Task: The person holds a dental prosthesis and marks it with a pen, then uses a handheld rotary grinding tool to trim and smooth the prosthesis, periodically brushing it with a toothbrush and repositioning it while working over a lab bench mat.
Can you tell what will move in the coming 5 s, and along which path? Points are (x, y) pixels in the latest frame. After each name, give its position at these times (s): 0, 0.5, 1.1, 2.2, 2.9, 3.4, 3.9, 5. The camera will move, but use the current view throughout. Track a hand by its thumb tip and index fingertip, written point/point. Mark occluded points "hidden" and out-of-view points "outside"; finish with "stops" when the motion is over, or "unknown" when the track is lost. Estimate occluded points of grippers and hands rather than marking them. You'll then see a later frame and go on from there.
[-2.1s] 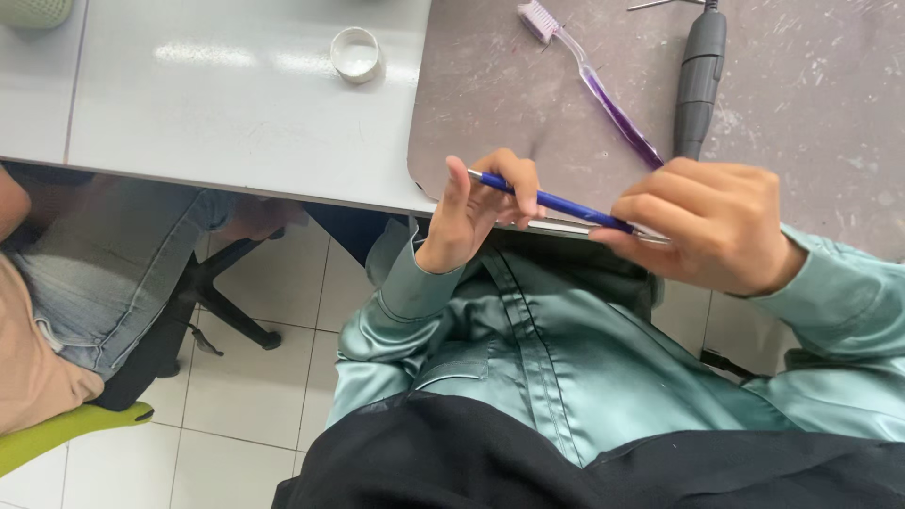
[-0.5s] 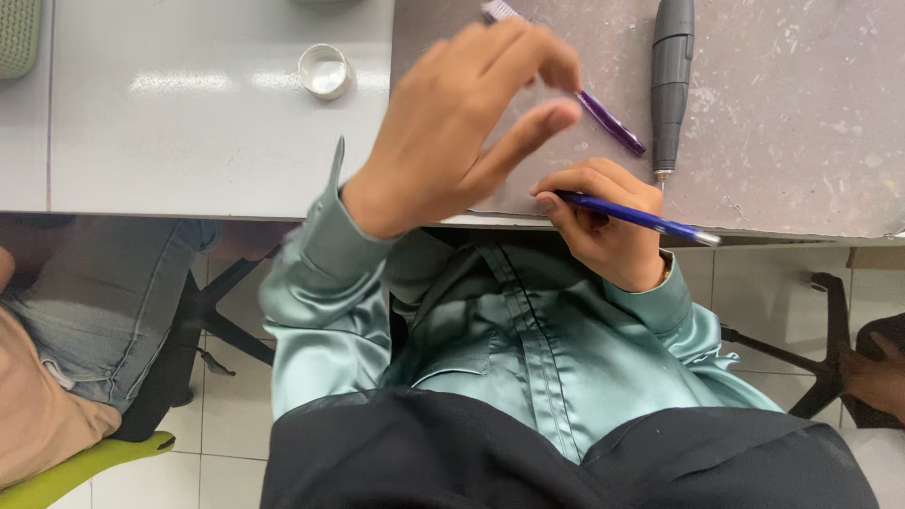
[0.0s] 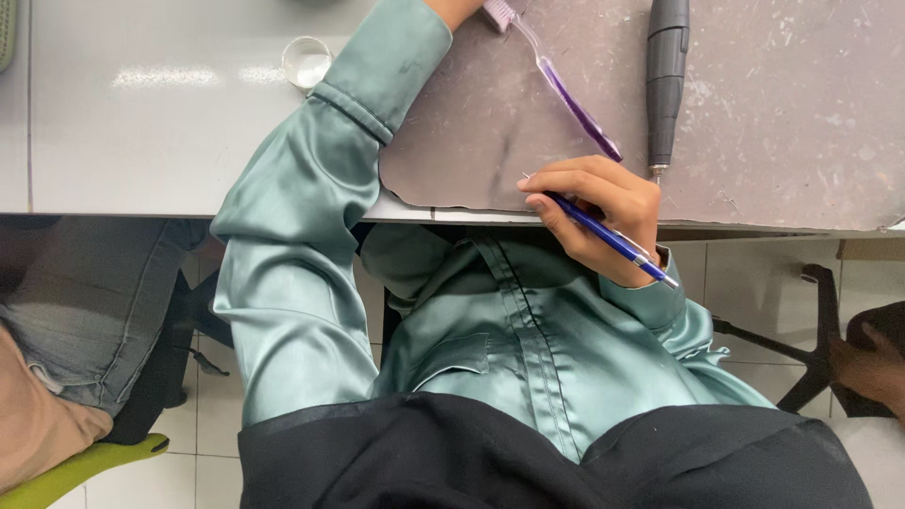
blue mechanical pen: (601, 230) (595, 202) (577, 200) (579, 236) (569, 259) (565, 257) stops
ivory dental prosthesis: hidden hidden (496, 157) (500, 199) (489, 185) (490, 183) (491, 186) (483, 187)
right hand: (529, 194)/(531, 181) (542, 153)/(530, 143) (515, 162)/(533, 142) (515, 193)/(528, 174) (524, 209)/(551, 202) (514, 205)/(537, 205) (512, 208)/(536, 206) (508, 209)/(529, 206)

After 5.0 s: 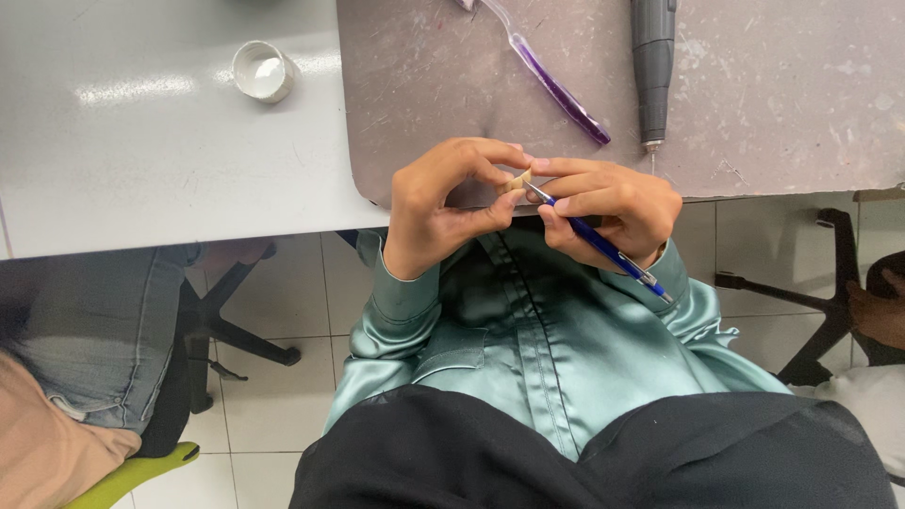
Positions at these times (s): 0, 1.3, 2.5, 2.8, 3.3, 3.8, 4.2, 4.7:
blue mechanical pen: (600, 242) (602, 237) (606, 238) (624, 239) stops
right hand: (544, 199)/(566, 195) (548, 195)/(567, 191) (551, 196)/(573, 190) (567, 202)/(593, 187) (565, 199)/(591, 184) (565, 198)/(593, 188) (562, 198)/(590, 183) (567, 201)/(593, 191)

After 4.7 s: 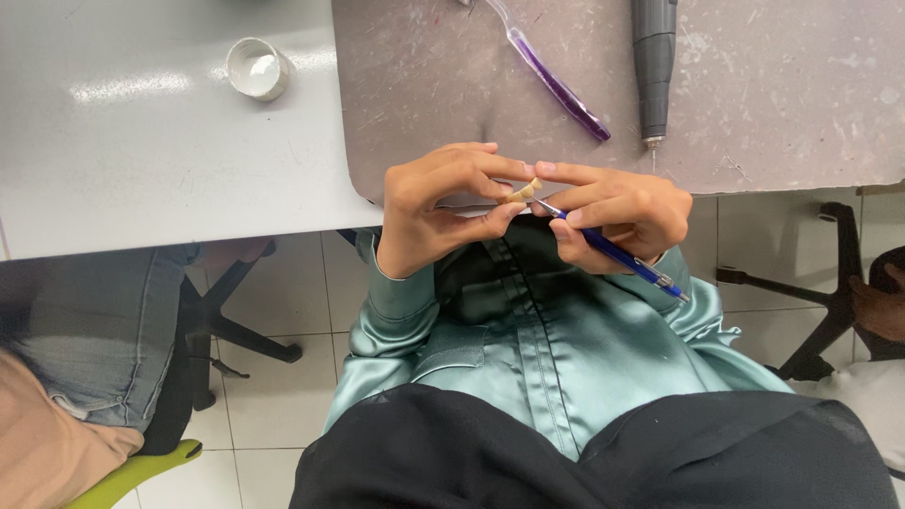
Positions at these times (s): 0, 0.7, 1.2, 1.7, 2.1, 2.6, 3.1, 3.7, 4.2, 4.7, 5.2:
blue mechanical pen: (612, 250) (596, 250) (598, 252) (605, 248) (606, 253) (620, 242) (629, 233) (629, 235) (640, 238) (656, 235) (660, 229)
ivory dental prosthesis: (525, 191) (533, 192) (534, 191) (537, 187) (532, 181) (527, 173) (523, 173) (526, 172) (528, 174) (556, 174) (562, 176)
left hand: (519, 204)/(499, 191) (535, 214)/(504, 201) (536, 215)/(504, 202) (535, 209)/(506, 195) (526, 184)/(512, 166) (516, 183)/(510, 167) (515, 180)/(499, 170) (515, 179)/(499, 168) (522, 181)/(499, 171) (541, 183)/(540, 156) (543, 182)/(550, 157)
right hand: (556, 211)/(580, 202) (547, 207)/(583, 205) (551, 212)/(585, 209) (557, 211)/(594, 206) (558, 212)/(592, 207) (566, 203)/(588, 197) (569, 201)/(596, 193) (565, 202)/(592, 197) (576, 213)/(600, 202) (602, 212)/(628, 195) (600, 199)/(626, 186)

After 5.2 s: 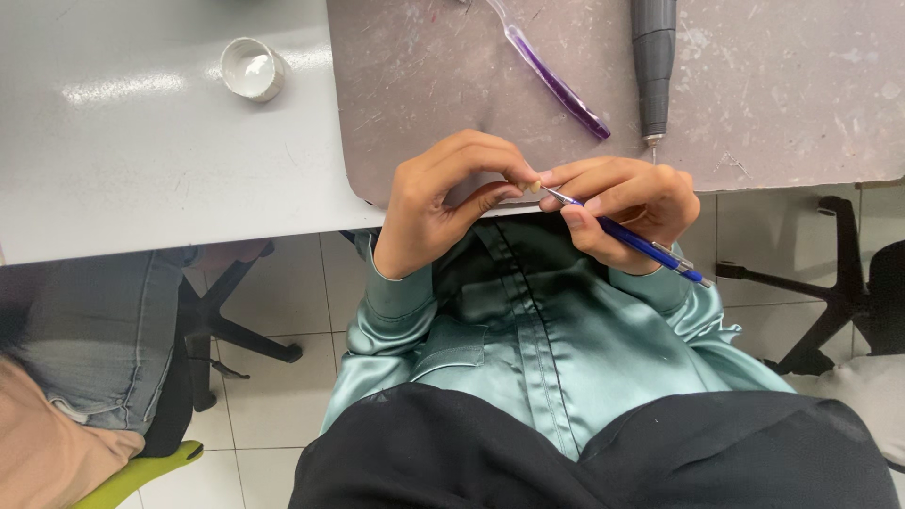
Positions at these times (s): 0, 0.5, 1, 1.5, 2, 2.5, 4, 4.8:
left hand: (516, 190)/(521, 167) (518, 189)/(522, 168) (517, 186)/(515, 165) (525, 184)/(524, 157) (525, 177)/(518, 157) (523, 172)/(513, 153) (523, 186)/(523, 158) (526, 187)/(524, 160)

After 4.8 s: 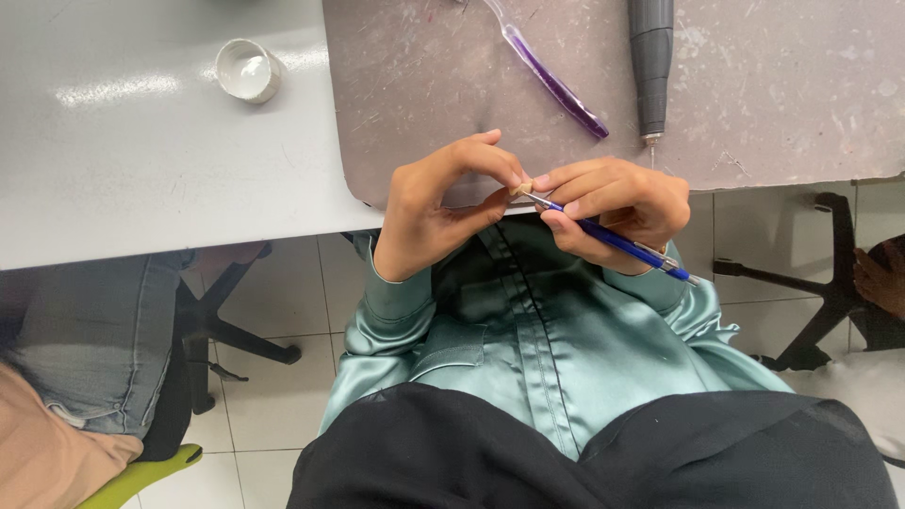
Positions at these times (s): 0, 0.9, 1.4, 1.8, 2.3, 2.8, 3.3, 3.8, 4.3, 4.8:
blue mechanical pen: (611, 238) (612, 238) (611, 236) (616, 234) (618, 235) (622, 238) (623, 231) stops
right hand: (547, 206)/(574, 200) (548, 206)/(576, 198) (549, 208)/(571, 198) (549, 206)/(569, 200) (553, 202)/(582, 196) (555, 203)/(581, 198) (559, 197)/(585, 191) stops

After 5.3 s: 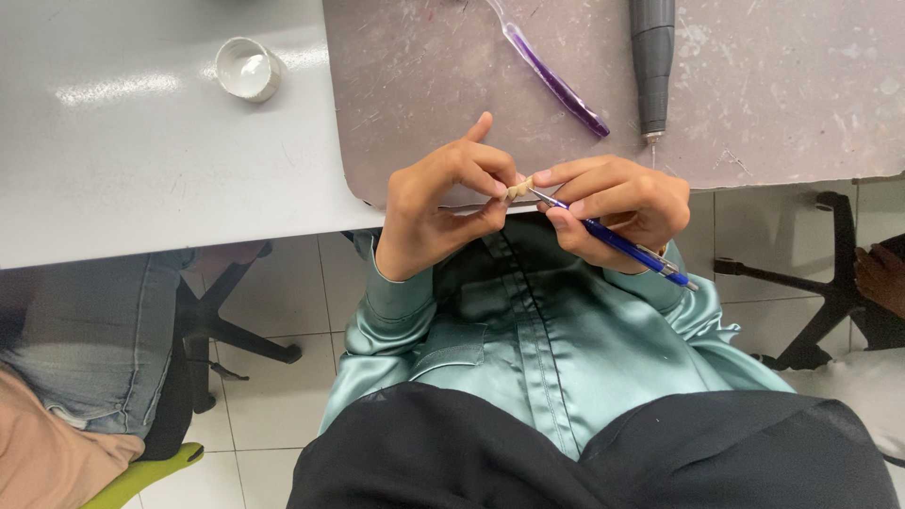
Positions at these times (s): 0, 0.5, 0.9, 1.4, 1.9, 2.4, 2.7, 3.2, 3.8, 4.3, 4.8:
blue mechanical pen: (614, 239) (613, 240) (610, 237) (618, 243) (799, 12) outside stops
ivory dental prosthesis: (519, 188) (518, 187) (520, 187) (519, 181) (528, 171) (540, 174) (549, 145) (554, 121) (618, 106) (621, 81) (609, 87)
gray rotary grinding tool: (652, 37) (652, 37) (652, 37) (652, 37) (652, 37) (652, 37) (652, 37) outside (833, 18) outside (788, 20)
left hand: (508, 199)/(491, 188) (504, 195)/(490, 186) (507, 199)/(496, 185) (502, 192)/(500, 174) (509, 188)/(504, 173) (518, 181)/(513, 177) (523, 158)/(529, 143) (537, 132)/(523, 133) (609, 122)/(590, 119) (614, 101)/(593, 96) (609, 104)/(587, 102)
right hand: (552, 204)/(579, 198) (551, 210)/(579, 202) (548, 210)/(577, 202) (560, 211)/(586, 204) (784, 64)/(818, 9) (645, 74)/(690, 20) (647, 84)/(662, 38) (744, 40)/(722, 42) (747, 62)/outside (755, 34)/outside (728, 53)/(739, 10)

